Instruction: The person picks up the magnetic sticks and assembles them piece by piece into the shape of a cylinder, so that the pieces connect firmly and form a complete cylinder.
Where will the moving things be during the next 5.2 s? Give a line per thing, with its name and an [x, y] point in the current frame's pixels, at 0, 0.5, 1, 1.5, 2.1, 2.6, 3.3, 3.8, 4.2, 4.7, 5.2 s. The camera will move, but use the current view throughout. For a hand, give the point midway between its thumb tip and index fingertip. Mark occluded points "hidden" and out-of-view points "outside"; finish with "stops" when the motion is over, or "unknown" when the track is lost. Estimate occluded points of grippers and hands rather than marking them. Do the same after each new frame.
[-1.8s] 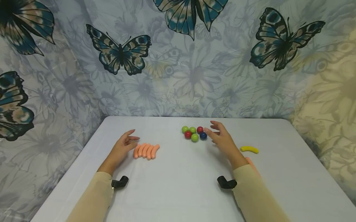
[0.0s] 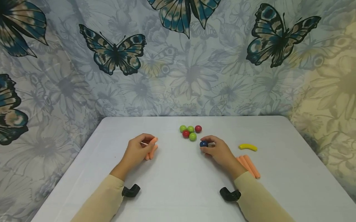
blue magnetic ball: [204, 145] [204, 153] [201, 156] [197, 159] [199, 159] [205, 156] [211, 153] stops
red magnetic ball: [186, 134] [186, 134] [186, 134] [186, 134] [186, 134] [186, 134] [186, 134] [186, 134] [180, 139] [180, 143] [183, 153]
curved peach magnetic stick: [152, 142] [178, 148] [185, 157] [186, 160] [186, 161] [193, 159] [198, 155] [199, 154] [199, 153] [200, 149] [199, 149]
left hand: [161, 141] [187, 148] [193, 158] [194, 161] [192, 151] [179, 135] [183, 129] [190, 130] [188, 138] [186, 143] [190, 153]
right hand: [206, 145] [207, 154] [205, 157] [201, 160] [202, 161] [207, 157] [212, 154] [213, 153] [212, 153] stops

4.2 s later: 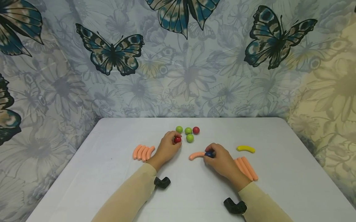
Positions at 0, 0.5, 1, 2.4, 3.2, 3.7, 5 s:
blue magnetic ball: [209, 155] [209, 155] [208, 155] [208, 172] stops
red magnetic ball: [177, 140] [178, 145] [181, 154] [193, 155] stops
curved peach magnetic stick: [196, 155] [198, 151] [197, 151] [203, 159] stops
curved peach magnetic stick: [136, 151] [136, 151] [136, 151] [136, 151] [136, 151] [136, 151] [139, 139]
left hand: [186, 140] [184, 144] [188, 154] [189, 151] [169, 132] [139, 127] [147, 138]

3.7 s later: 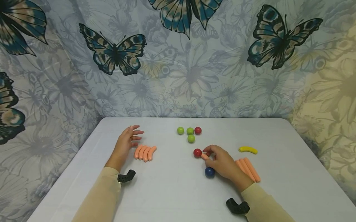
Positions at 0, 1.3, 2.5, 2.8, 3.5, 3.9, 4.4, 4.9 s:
red magnetic ball: [197, 153] [197, 153] [197, 153] [196, 154] [195, 155] [196, 154] [204, 152] [210, 156]
curved peach magnetic stick: [206, 158] [206, 158] [206, 157] [205, 158] [204, 159] [205, 158] [211, 158] [214, 172]
curved peach magnetic stick: [137, 151] [140, 139] [178, 157] [183, 157] [185, 156] [186, 155] [193, 151] [198, 152]
left hand: [141, 126] [149, 138] [187, 158] [190, 158] [191, 157] [191, 157] [186, 151] [184, 149]

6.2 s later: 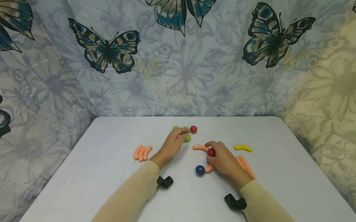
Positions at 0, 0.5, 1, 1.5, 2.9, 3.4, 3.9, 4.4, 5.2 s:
blue magnetic ball: [200, 170] [200, 170] [200, 170] [197, 172] [192, 172] [192, 173] [192, 172] [192, 171] [187, 170]
red magnetic ball: [211, 152] [211, 152] [211, 152] [208, 154] [204, 155] stops
green magnetic ball: [187, 138] [183, 144] [178, 151] [181, 152] [183, 151] [183, 151] [183, 151] [185, 149] [184, 148]
curved peach magnetic stick: [210, 168] [210, 167] [210, 167] [207, 168] [203, 169] [203, 170] [204, 168] [204, 167] [200, 169]
curved peach magnetic stick: [137, 151] [137, 151] [137, 151] [137, 151] [137, 151] [137, 151] [137, 151] [133, 149] [163, 151]
left hand: [193, 133] [192, 144] [186, 152] [187, 153] [181, 141] [147, 128] [144, 145] [139, 148] [171, 149]
right hand: [212, 153] [212, 153] [211, 153] [207, 153] [203, 154] [204, 155] [206, 155] [207, 155] [205, 157]

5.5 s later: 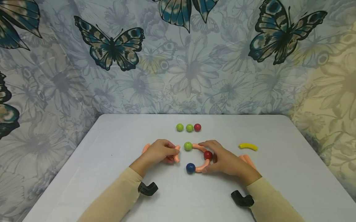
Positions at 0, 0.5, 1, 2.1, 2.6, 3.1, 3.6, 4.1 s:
blue magnetic ball: [191, 168] [190, 168] [189, 167] [188, 167] [183, 165] [184, 165] [188, 166] [192, 170]
red magnetic ball: [208, 155] [207, 155] [207, 156] [206, 155] [202, 155] [202, 153] [201, 150] [197, 150]
green magnetic ball: [188, 146] [188, 146] [187, 147] [186, 146] [183, 145] [182, 145] [181, 148] [176, 154]
curved peach magnetic stick: [204, 166] [203, 166] [202, 166] [201, 167] [196, 165] [197, 165] [200, 162] [200, 163]
curved peach magnetic stick: [199, 147] [198, 147] [197, 146] [197, 147] [194, 146] [193, 145] [192, 145] [186, 148]
curved peach magnetic stick: [176, 154] [180, 156] [182, 158] [181, 158] [177, 156] [178, 156] [178, 159] [179, 166]
left hand: [182, 152] [187, 154] [185, 156] [185, 154] [183, 149] [186, 145] [187, 146] [183, 152]
right hand: [205, 158] [202, 159] [202, 159] [204, 155] [206, 155] [207, 154] [217, 142] [240, 131]

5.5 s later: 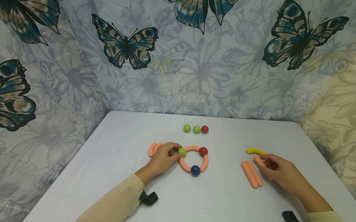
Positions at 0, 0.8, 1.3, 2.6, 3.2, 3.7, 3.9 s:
straight peach magnetic stick: [261, 164] [239, 156] [218, 143] [205, 141] stops
right hand: [266, 162] [242, 154] [221, 141] [213, 139] [230, 127] [249, 137] [253, 145]

